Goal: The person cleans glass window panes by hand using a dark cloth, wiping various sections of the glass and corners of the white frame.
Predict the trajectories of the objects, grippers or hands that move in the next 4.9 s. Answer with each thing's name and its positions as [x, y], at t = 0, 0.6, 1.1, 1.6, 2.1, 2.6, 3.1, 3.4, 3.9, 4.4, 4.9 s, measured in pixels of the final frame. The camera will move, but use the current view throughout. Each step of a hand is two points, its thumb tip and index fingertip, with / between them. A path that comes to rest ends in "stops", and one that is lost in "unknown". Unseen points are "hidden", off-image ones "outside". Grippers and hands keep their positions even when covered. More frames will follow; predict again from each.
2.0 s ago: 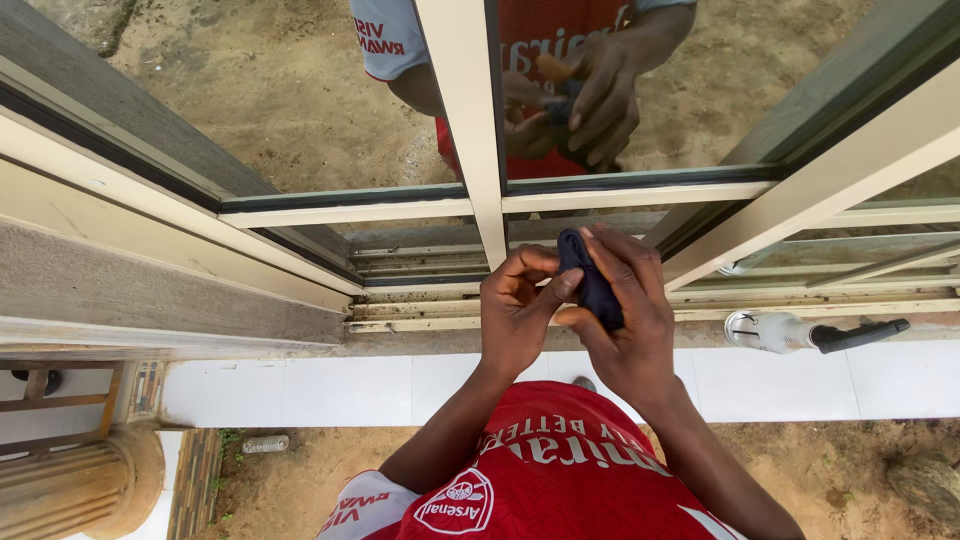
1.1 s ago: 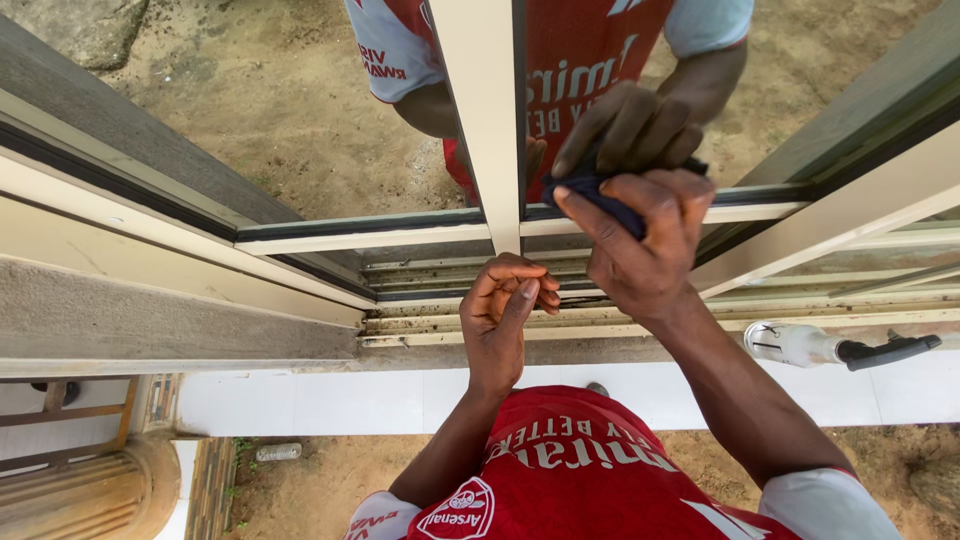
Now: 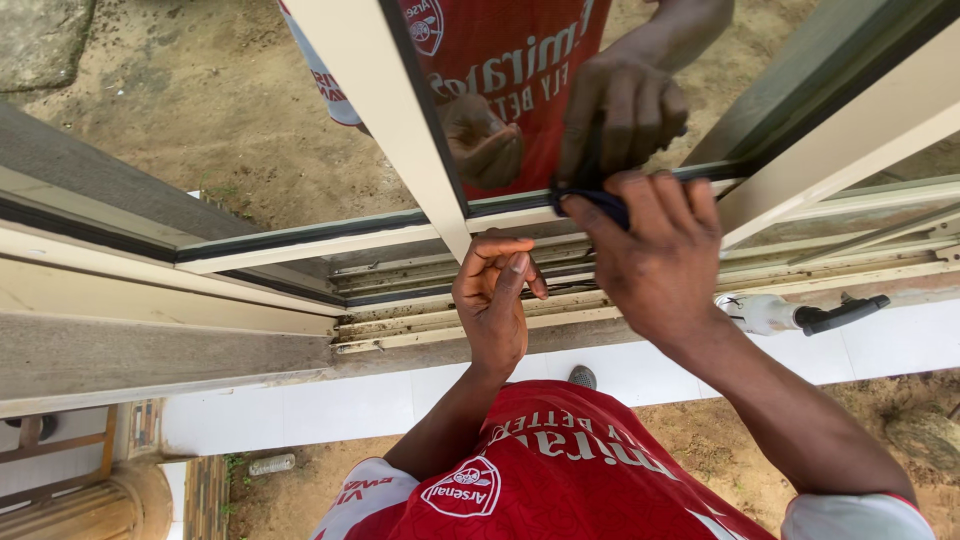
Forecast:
dark navy cloth: [603, 204] [819, 106] [675, 180] [535, 256] [635, 171] [546, 196] [525, 132] [696, 123] [651, 157] [808, 96] [638, 149]
left hand: [519, 258]/[527, 248] [546, 263]/[558, 254] [539, 262]/[551, 256] [503, 278]/[493, 248] [515, 290]/[521, 246] [501, 285]/[500, 262] [503, 287]/[499, 258] [488, 291]/[493, 266] [501, 294]/[512, 279] [504, 302]/[513, 285] [490, 293]/[501, 277]
right hand: [599, 220]/[575, 198] [803, 111]/[843, 85] [648, 200]/[630, 187] [530, 256]/[538, 227] [616, 208]/[637, 180] [563, 196]/[563, 171] [526, 165]/[552, 139] [668, 142]/[703, 107] [632, 162]/[664, 139] [823, 66]/[875, 34] [629, 169]/[654, 134]

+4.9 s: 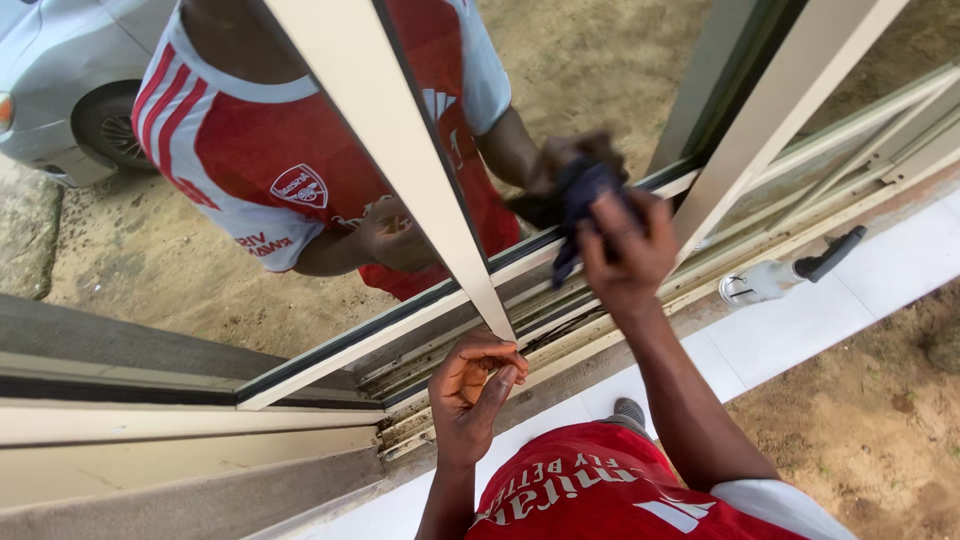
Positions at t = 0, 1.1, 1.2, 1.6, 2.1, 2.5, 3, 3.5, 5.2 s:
dark navy cloth: [588, 202] [535, 106] [484, 179] [636, 101] [534, 215] [588, 35] [649, 118] [432, 120] hidden
left hand: [510, 367]/[514, 349] [501, 359]/[503, 350] [493, 355]/[495, 348] [495, 353]/[497, 348] [500, 359]/[500, 353] [515, 359]/[516, 352] [521, 356]/[521, 348] [519, 362]/[520, 354] [483, 380]/[482, 377]
right hand: [588, 218]/[596, 188] [533, 134]/[527, 78] [498, 210]/[474, 173] [635, 134]/[633, 84] [541, 238]/[521, 209] [610, 71]/outside [659, 122]/[692, 68] [473, 142]/[428, 83] unknown

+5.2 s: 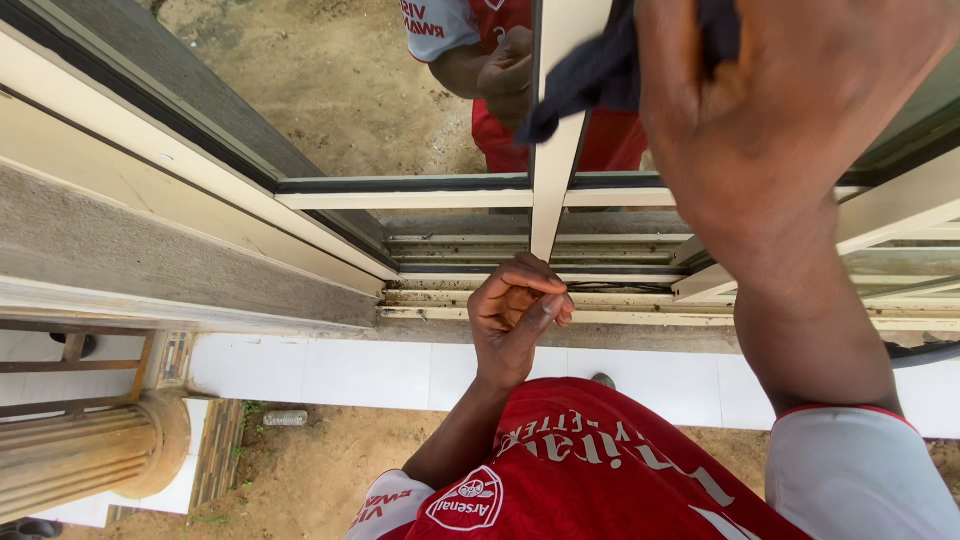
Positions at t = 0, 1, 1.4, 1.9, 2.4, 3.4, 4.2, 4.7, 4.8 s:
dark navy cloth: hidden [651, 223] [815, 236] [841, 226] [849, 228] [781, 180] outside [727, 124] [871, 83]
left hand: [555, 298]/[558, 294] [657, 261]/[654, 204] [820, 282]/[837, 210] [818, 268]/[848, 211] [822, 266]/[842, 211] [698, 266]/[716, 241] [648, 280]/[659, 260] [610, 298]/[594, 243] [600, 294]/[588, 242]

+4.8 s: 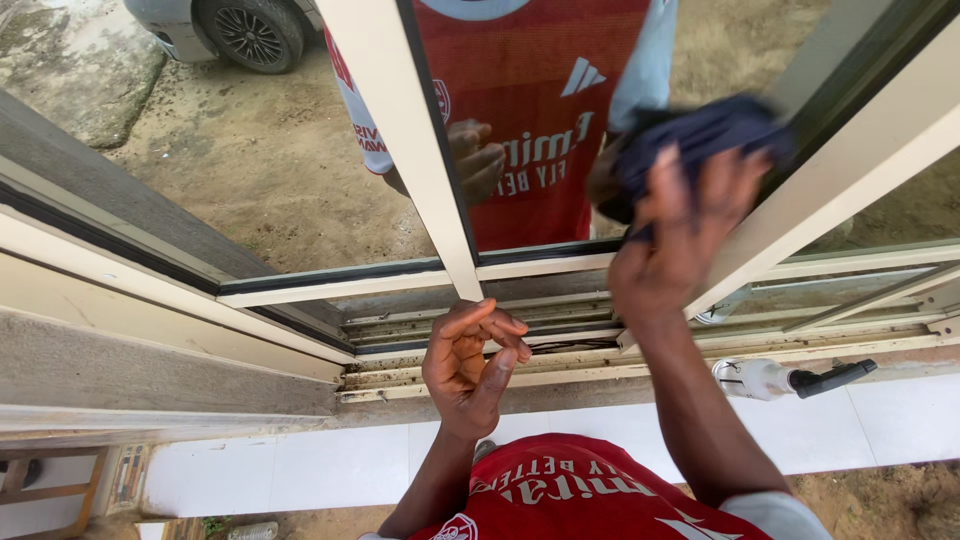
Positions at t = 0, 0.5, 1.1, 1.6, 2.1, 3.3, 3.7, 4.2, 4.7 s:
dark navy cloth: [698, 150] [585, 160] [482, 71] outside [465, 51] [764, 70] [705, 189] [585, 193] [559, 134]
left hand: [511, 348]/[493, 302] [519, 345]/[495, 297] [522, 351]/[518, 323] [496, 347]/[495, 327] [497, 350]/[502, 330] [544, 358]/[551, 339] [516, 356]/[521, 339] [522, 363]/[524, 339] [523, 340]/[508, 298]
right hand: [662, 197]/[657, 150] [575, 206]/[536, 173] [504, 167]/[440, 114] [631, 26]/outside [485, 154]/[439, 94] [745, 113]/[841, 45] [650, 214]/[726, 179] [576, 236]/[541, 205] [554, 213]/[529, 170]

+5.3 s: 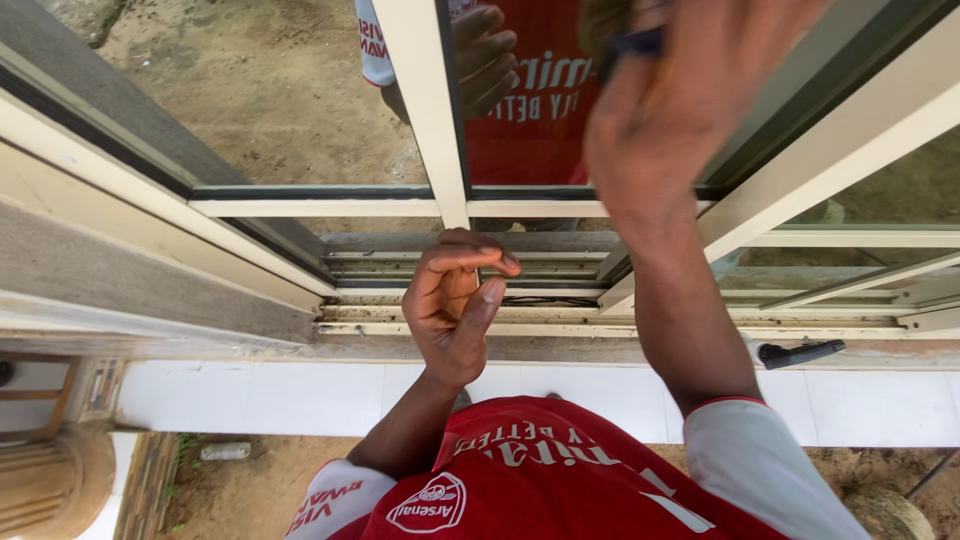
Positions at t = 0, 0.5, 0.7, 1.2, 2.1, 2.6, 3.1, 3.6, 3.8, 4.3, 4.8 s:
dark navy cloth: [638, 45] [575, 153] [560, 160] [643, 173] [672, 153] [539, 40] [620, 24] [721, 6] [689, 24] [626, 60] [484, 114]
left hand: [495, 281]/[489, 258] [399, 277]/[390, 258] [401, 279]/[391, 262] [431, 281]/[422, 260] [381, 285]/[372, 266] [372, 295]/[363, 274] [400, 289]/[391, 265] [396, 275]/[383, 243] [395, 273]/[380, 243] [341, 289]/[327, 258] [355, 301]/[344, 266]
right hand: [671, 46]/outside [576, 216]/[534, 194] [561, 212]/[515, 190] [626, 222]/[584, 189] [567, 195]/[677, 153] [499, 126]/[527, 48] [679, 0]/outside [647, 72]/outside outside [606, 113]/[619, 86] [517, 95]/[520, 70]

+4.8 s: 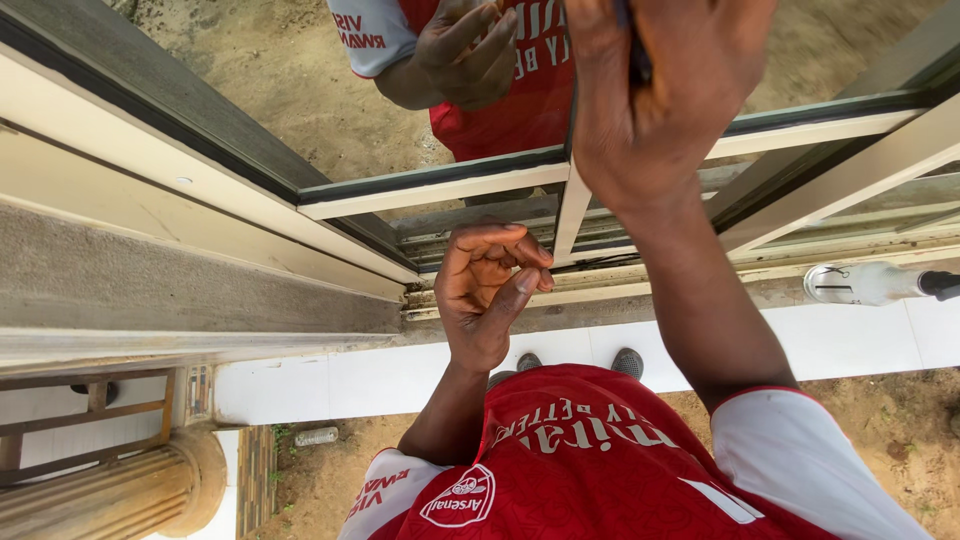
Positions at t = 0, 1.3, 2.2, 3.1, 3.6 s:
dark navy cloth: [636, 52] [524, 277] [682, 348] [874, 363] [876, 345]
left hand: [531, 271]/[519, 235] [507, 291]/[486, 267] [646, 357]/[659, 331] [864, 357]/[915, 333] [876, 347]/[892, 322]
right hand: [678, 22]/outside [548, 270]/[529, 249] [703, 363]/[706, 324] [934, 375]/outside [908, 292]/[944, 281]

